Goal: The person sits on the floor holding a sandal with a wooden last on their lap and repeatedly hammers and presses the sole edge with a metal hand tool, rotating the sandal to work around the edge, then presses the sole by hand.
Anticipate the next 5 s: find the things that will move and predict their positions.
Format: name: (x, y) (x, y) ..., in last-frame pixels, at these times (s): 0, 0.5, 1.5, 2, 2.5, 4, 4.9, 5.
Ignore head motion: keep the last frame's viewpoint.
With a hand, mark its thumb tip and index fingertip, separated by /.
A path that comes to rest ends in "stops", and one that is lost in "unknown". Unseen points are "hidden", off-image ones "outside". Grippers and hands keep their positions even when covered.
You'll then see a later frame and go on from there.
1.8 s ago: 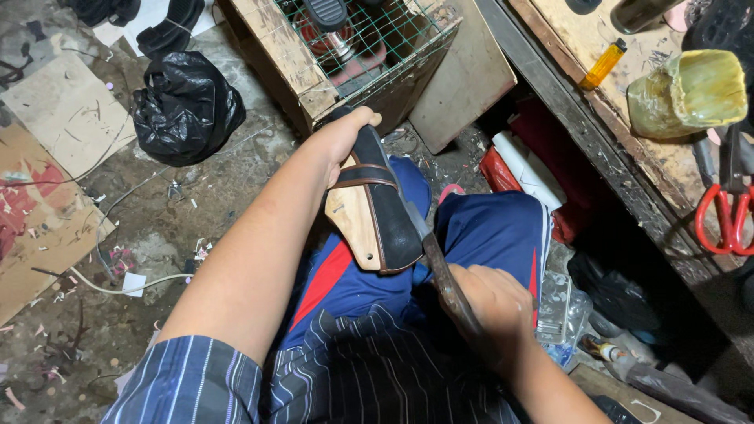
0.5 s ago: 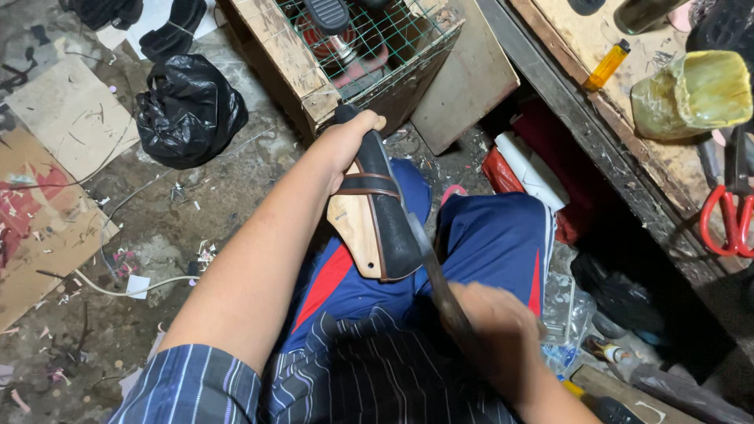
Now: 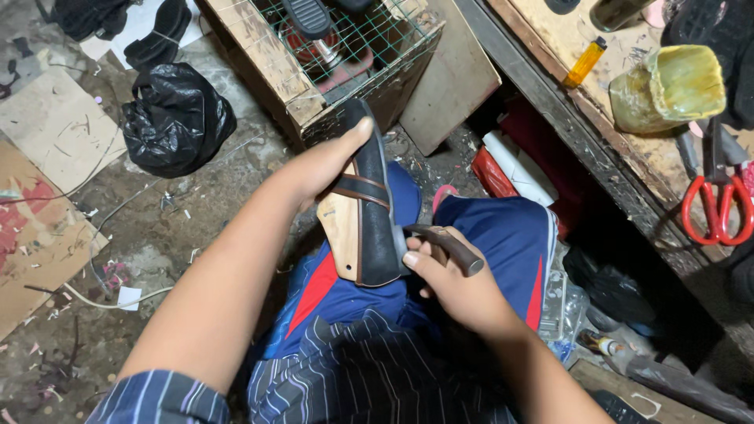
black strap shoe on wooden last: (363, 206) (353, 193) (373, 177) (368, 172) (371, 177) (293, 132) (312, 214) (309, 212)
cobbler's hammer with wooden handle: (448, 247) (428, 234) (466, 250) (448, 263) (446, 262) (364, 266) hidden hidden
left hand: (369, 125)/(379, 168) (337, 190)/(357, 172) (355, 194)/(382, 176) (350, 192)/(376, 170) (352, 200)/(379, 174) (274, 212)/(325, 150) (292, 186)/(245, 100) (290, 186)/(241, 100)
right hand: (410, 258)/(410, 241) (390, 244)/(399, 235) (427, 260)/(447, 264) (406, 263)/(430, 266) (402, 267)/(429, 271) (367, 285)/(369, 257) (391, 290)/(371, 233) (388, 287)/(367, 235)

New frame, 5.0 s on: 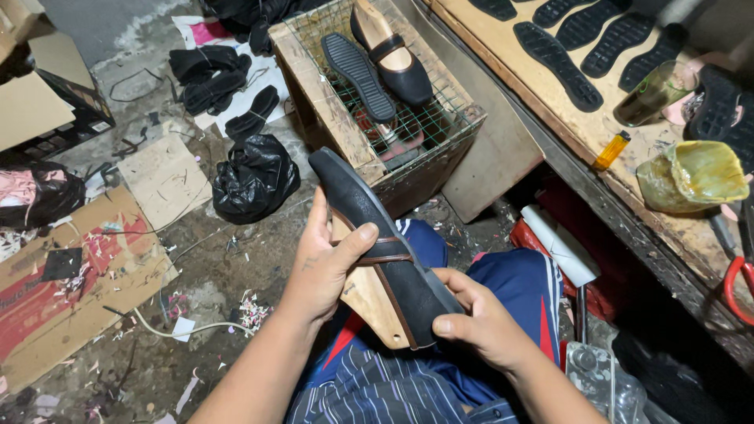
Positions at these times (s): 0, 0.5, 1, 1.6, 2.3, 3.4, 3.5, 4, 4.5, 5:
black strap shoe on wooden last: (378, 253) (366, 241) (365, 245) (352, 237) (377, 268) (417, 224) (426, 225) (468, 272) (477, 268) (476, 261)
cobbler's hammer with wooden handle: hidden hidden hidden (449, 322) (449, 322) (421, 317) (446, 311) (550, 342) (554, 342) (542, 343)
left hand: (374, 229)/(341, 168) (357, 219)/(317, 169) (374, 239)/(312, 171) (327, 209)/(303, 164) (339, 222)/(366, 232) (404, 221)/(431, 212) (410, 220)/(436, 211) (459, 250)/(482, 259) (466, 246)/(492, 255) (468, 248)/(491, 255)
right hand: (438, 323)/(418, 281) (444, 307)/(429, 252) (432, 274)/(436, 266) (465, 288)/(451, 252) (453, 266)/(439, 271) (433, 343)/(445, 274) (468, 344)/(466, 284) (512, 332)/(530, 337) (515, 327)/(537, 337) (505, 325)/(528, 335)

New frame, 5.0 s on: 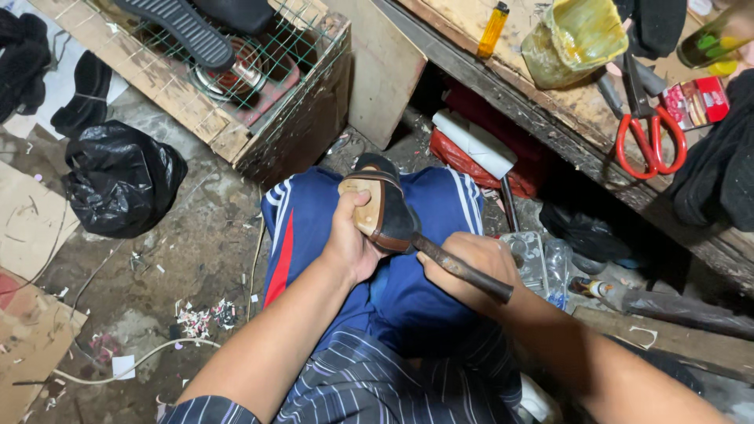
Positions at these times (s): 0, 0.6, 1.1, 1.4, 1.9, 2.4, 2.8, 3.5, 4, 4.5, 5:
black strap shoe on wooden last: (379, 205) (387, 211) (382, 205) (388, 217) (385, 206) (380, 203) (385, 230) (381, 228) (397, 266) (412, 265) (405, 274)
cobbler's hammer with wooden handle: (462, 269) (477, 257) (461, 255) (456, 275) (436, 268) (427, 267) (430, 247) (494, 245) (543, 277) (520, 302) (515, 309)
left hand: (365, 195)/(394, 191) (368, 200)/(396, 193) (367, 192)/(394, 192) (361, 190)/(391, 196) (362, 183)/(395, 188) (357, 181)/(390, 185) (354, 209)/(397, 205) (388, 269)/(403, 190) (407, 299)/(425, 223) (426, 292)/(430, 227) (424, 298)/(425, 236)
right hand: (422, 266)/(446, 267) (435, 260)/(453, 268) (425, 251)/(445, 256) (420, 269)/(447, 273) (410, 255)/(428, 259) (404, 249)/(412, 244) (420, 275)/(431, 212) (467, 254)/(458, 232) (473, 298)/(528, 288) (470, 298)/(503, 290) (464, 302)/(489, 288)

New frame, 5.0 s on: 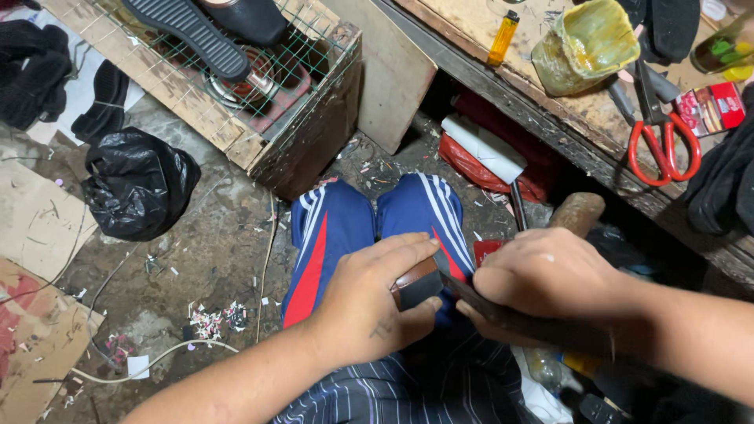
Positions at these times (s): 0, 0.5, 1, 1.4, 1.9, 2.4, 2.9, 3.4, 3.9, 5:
black strap shoe on wooden last: (415, 285) (409, 295) (411, 312) (378, 286) (365, 271) (355, 255) (358, 254) (345, 260) stops
cobbler's hammer with wooden handle: (524, 320) (536, 314) (523, 326) (488, 277) (457, 260) (429, 197) (440, 181) (436, 196) (421, 249) (413, 242)
left hand: (434, 309)/(435, 247) (420, 322)/(431, 263) (425, 332)/(434, 275) (386, 274)/(417, 224) (379, 257)/(392, 212) (370, 235)/(383, 192) (372, 242)/(384, 200) (355, 223)/(369, 192) (359, 218)/(368, 191) (362, 201)/(356, 187)
right hand: (474, 314)/(498, 300) (478, 318)/(522, 314) (474, 328)/(499, 320) (437, 284)/(483, 278) (415, 262)/(453, 257) (395, 228)/(422, 215) (403, 220)/(435, 212) (394, 225)/(419, 222) (391, 241)/(411, 237) (381, 234)/(407, 232)

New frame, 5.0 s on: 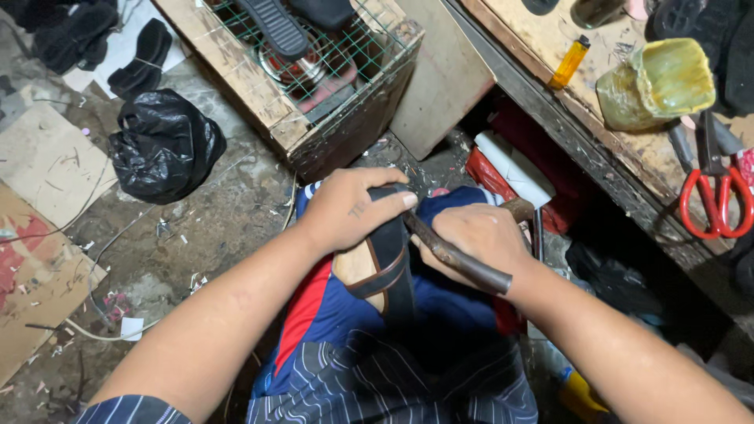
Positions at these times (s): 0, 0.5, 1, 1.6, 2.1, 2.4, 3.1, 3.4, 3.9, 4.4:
black strap shoe on wooden last: (382, 261) (346, 268) (341, 254) (335, 263) (331, 269) (326, 270) (326, 271) (329, 272) (328, 271) (336, 261)
cobbler's hammer with wooden handle: (454, 256) (443, 234) (425, 216) (419, 231) (393, 258) (388, 260) (391, 270) (388, 261) (395, 280) (393, 219)
left hand: (407, 205)/(400, 189) (371, 183)/(377, 188) (376, 185)/(369, 184) (360, 177)/(356, 180) (346, 179)/(347, 183) (343, 179)/(346, 183) (343, 183)/(344, 186) (346, 183)/(348, 190) (344, 184)/(346, 186) (345, 166)/(353, 180)
right hand: (420, 242)/(449, 244) (400, 241)/(430, 238) (385, 223)/(403, 219) (379, 230)/(390, 235) (360, 246)/(384, 254) (354, 248)/(380, 258) (362, 263)/(384, 270) (356, 259)/(374, 265) (363, 261)/(384, 266) (355, 220)/(375, 208)

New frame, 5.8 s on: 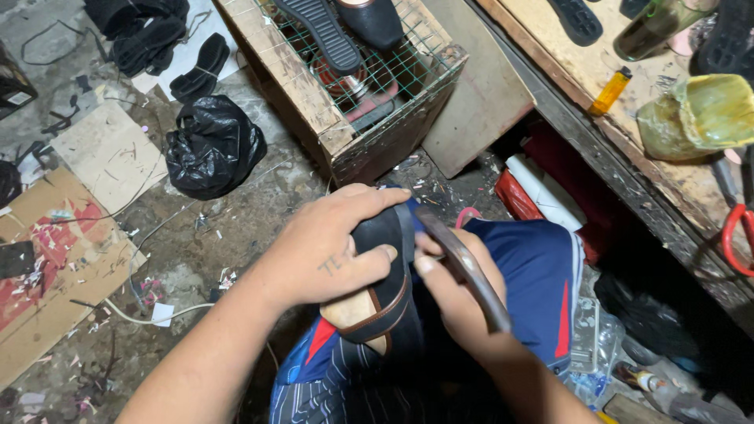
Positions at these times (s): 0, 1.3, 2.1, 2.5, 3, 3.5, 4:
black strap shoe on wooden last: (377, 285) (368, 265) (378, 258) (384, 231) (391, 191) (454, 257) (441, 255)
cobbler's hammer with wooden handle: (464, 266) (467, 261) (471, 280) (525, 248) (518, 279) hidden hidden
left hand: (388, 258)/(404, 193) (378, 207)/(393, 187) (389, 226)/(408, 191) (393, 253)/(390, 164) (411, 234)/(405, 139) (425, 288)/(392, 236) (345, 223)/(383, 206)
right hand: (428, 269)/(434, 249) (417, 258)/(444, 259) (430, 263)/(464, 261) (517, 258)/(531, 247) (505, 291)/(533, 274) (494, 277)/(517, 207) (551, 290)/(529, 210)

